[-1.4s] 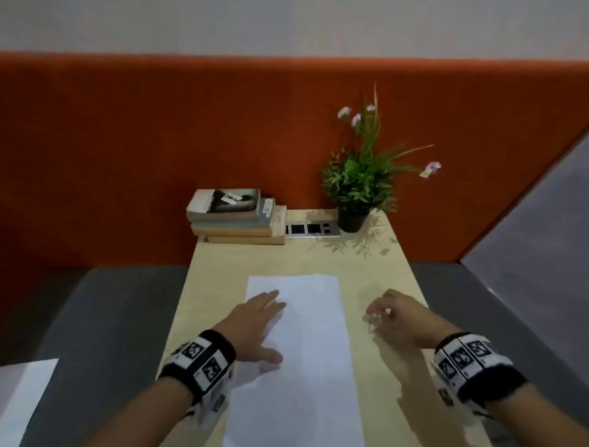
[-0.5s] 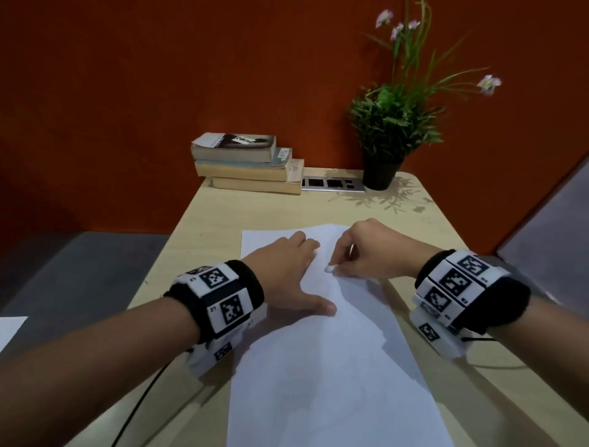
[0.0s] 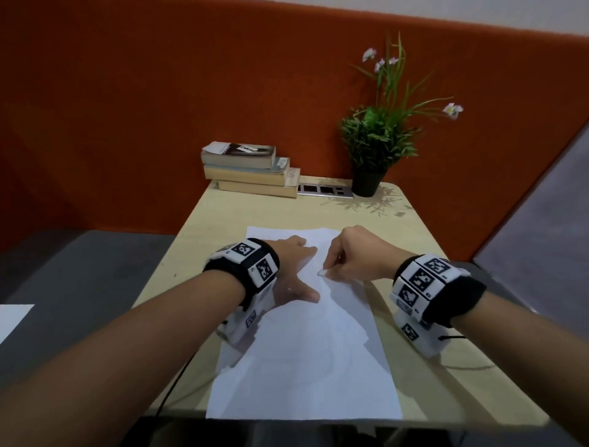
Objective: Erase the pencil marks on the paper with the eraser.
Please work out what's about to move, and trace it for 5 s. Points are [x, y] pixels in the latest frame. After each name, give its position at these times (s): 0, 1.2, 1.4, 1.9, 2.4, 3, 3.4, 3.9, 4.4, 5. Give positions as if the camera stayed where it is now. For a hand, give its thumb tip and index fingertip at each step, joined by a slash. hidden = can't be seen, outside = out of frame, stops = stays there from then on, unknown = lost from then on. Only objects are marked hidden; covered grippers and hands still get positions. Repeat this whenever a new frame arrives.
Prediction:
white sheet of paper: [302, 306] [302, 306] [302, 306] [302, 306] [302, 306] [298, 296] [295, 295] [295, 294] [294, 293] [289, 284]
small white eraser: [322, 273] [325, 275] [321, 252] [323, 261] [330, 271] [322, 278] [334, 299] [329, 312] [332, 320] [325, 304]
left hand: [318, 297]/[307, 251] [314, 296]/[312, 243] [314, 296]/[313, 244] [313, 294]/[313, 243] [314, 295]/[311, 243] [313, 286]/[308, 237] [321, 300]/[330, 267] [322, 327]/[324, 258] [322, 329]/[322, 258] [317, 320]/[313, 249]
right hand: [324, 273]/[328, 273] [333, 274]/[329, 273] [331, 252]/[325, 252] [333, 261]/[327, 261] [338, 269]/[333, 269] [332, 275]/[325, 275] [337, 296]/[334, 294] [332, 314]/[330, 309] [338, 320]/[333, 315] [330, 302]/[327, 300]

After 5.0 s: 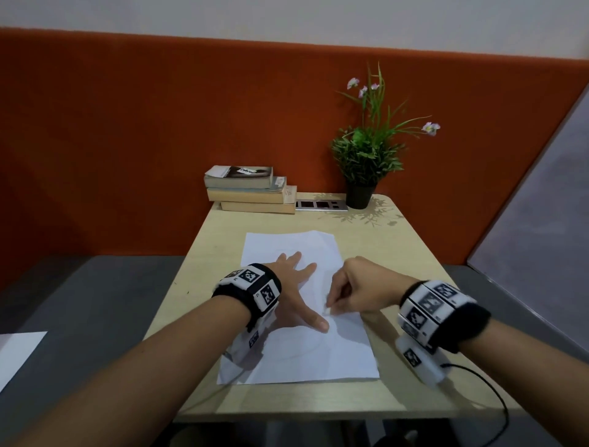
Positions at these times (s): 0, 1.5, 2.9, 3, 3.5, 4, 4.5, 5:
small white eraser: [328, 311] [326, 287] [337, 321] [326, 299] [324, 293] [323, 298] [326, 302] [330, 307]
left hand: [322, 326]/[314, 261] [314, 345]/[316, 278] [312, 347]/[316, 275] [311, 347]/[316, 276] [312, 348]/[315, 275] [312, 349]/[315, 276] [312, 347]/[304, 268] [312, 347]/[303, 269]
right hand: [332, 309]/[330, 306] [331, 285]/[328, 284] [342, 318]/[335, 316] [328, 298]/[327, 296] [331, 293]/[325, 291] [330, 296]/[325, 295] [332, 300]/[326, 299] [336, 303]/[329, 303]

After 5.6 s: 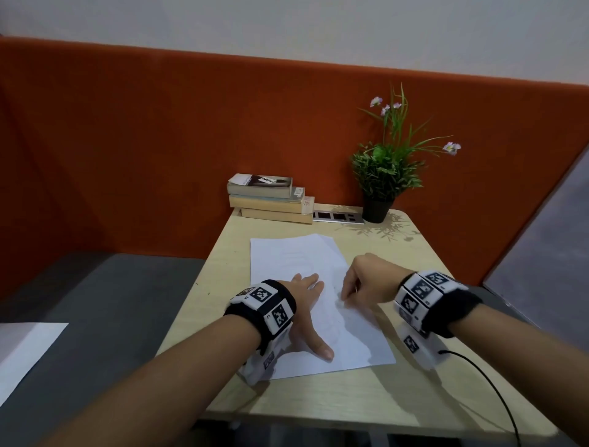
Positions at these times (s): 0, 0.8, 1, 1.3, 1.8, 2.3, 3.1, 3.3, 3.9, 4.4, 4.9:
white sheet of paper: [306, 293] [309, 314] [299, 319] [289, 311] [283, 302] stops
small white eraser: [341, 303] [345, 305] [346, 323] [349, 299] [347, 303] [344, 307] [344, 320] [344, 295] [342, 301] [339, 318] [338, 320]
left hand: [328, 353]/[322, 278] [336, 338]/[324, 310] [338, 323]/[315, 292] [310, 342]/[319, 295] [345, 346]/[338, 292] [342, 345]/[342, 286] stops
right hand: [348, 301]/[343, 300] [351, 304]/[346, 301] [350, 324]/[347, 321] [353, 297]/[350, 294] [356, 301]/[351, 301] [349, 307]/[346, 306] [347, 319]/[346, 318] [349, 295]/[347, 295] [349, 301]/[346, 300] [344, 316]/[342, 314] [344, 319]/[340, 316]

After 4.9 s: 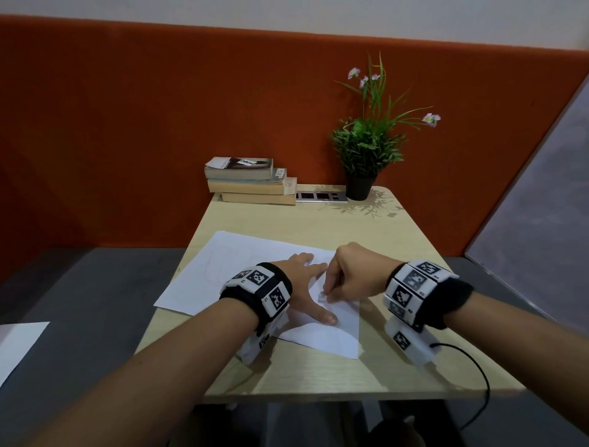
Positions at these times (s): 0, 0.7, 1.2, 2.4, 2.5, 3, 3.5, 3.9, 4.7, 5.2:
small white eraser: [323, 298] [324, 284] [323, 298] [323, 271] [323, 287] [322, 293] [325, 282] [331, 278] [334, 276] [337, 269]
left hand: [332, 320]/[329, 264] [333, 319]/[320, 259] [333, 318]/[317, 257] stops
right hand: [330, 296]/[326, 294] [328, 283]/[328, 282] [328, 296]/[326, 295] [329, 269]/[327, 271] [328, 284]/[327, 284] [326, 290]/[327, 290] [328, 280]/[334, 282] [331, 277]/[335, 276] [337, 275]/[338, 275] [339, 267]/[340, 266]

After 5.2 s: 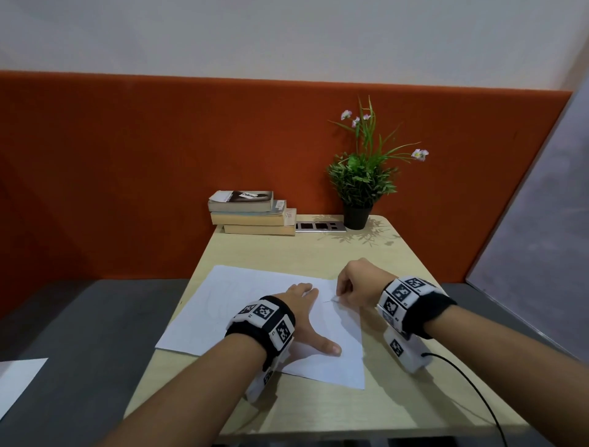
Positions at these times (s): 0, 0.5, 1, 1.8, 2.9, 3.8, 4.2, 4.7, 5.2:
white sheet of paper: [265, 318] [265, 318] [265, 318] [265, 318] [265, 318] [265, 318] [265, 318] [265, 318] [284, 327]
small white eraser: [336, 300] [331, 305] [320, 304] [317, 323] [327, 301] [327, 330] [320, 321] [320, 320] [336, 329]
left hand: [337, 348]/[316, 285] [336, 348]/[316, 285] [335, 349]/[318, 285] [335, 349]/[320, 287] [337, 348]/[316, 285] [336, 348]/[316, 284] [336, 349]/[318, 286] [336, 348]/[320, 286] [307, 342]/[288, 301]
right hand: [338, 298]/[339, 297] [338, 301]/[334, 302] [322, 303]/[321, 304] [322, 323]/[320, 321] [329, 300]/[329, 300] [330, 329]/[328, 326] [324, 319]/[323, 319] [323, 317]/[323, 317] [343, 327]/[336, 323]

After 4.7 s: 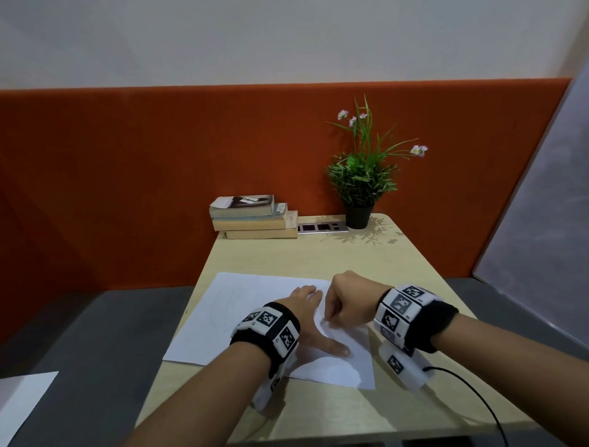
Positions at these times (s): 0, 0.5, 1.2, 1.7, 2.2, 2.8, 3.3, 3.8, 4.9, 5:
white sheet of paper: [272, 323] [289, 332] stops
small white eraser: [326, 323] [342, 331] [322, 327] [320, 325] [321, 325] [322, 317] [328, 319] [332, 319] [322, 322] [317, 307]
left hand: [343, 350]/[324, 288] [314, 346]/[293, 304] [328, 354]/[311, 289] [326, 355]/[311, 289] [327, 355]/[316, 289] [325, 356]/[313, 299] [329, 361]/[307, 312] [326, 357]/[310, 299] [324, 356]/[316, 290] [325, 357]/[318, 292]
right hand: [329, 319]/[329, 320] [349, 329]/[342, 325] [324, 323]/[323, 322] [323, 323]/[322, 322] [327, 323]/[323, 322] [325, 316]/[323, 314] [331, 317]/[329, 316] [334, 317]/[334, 315] [327, 322]/[323, 319] [324, 306]/[320, 306]

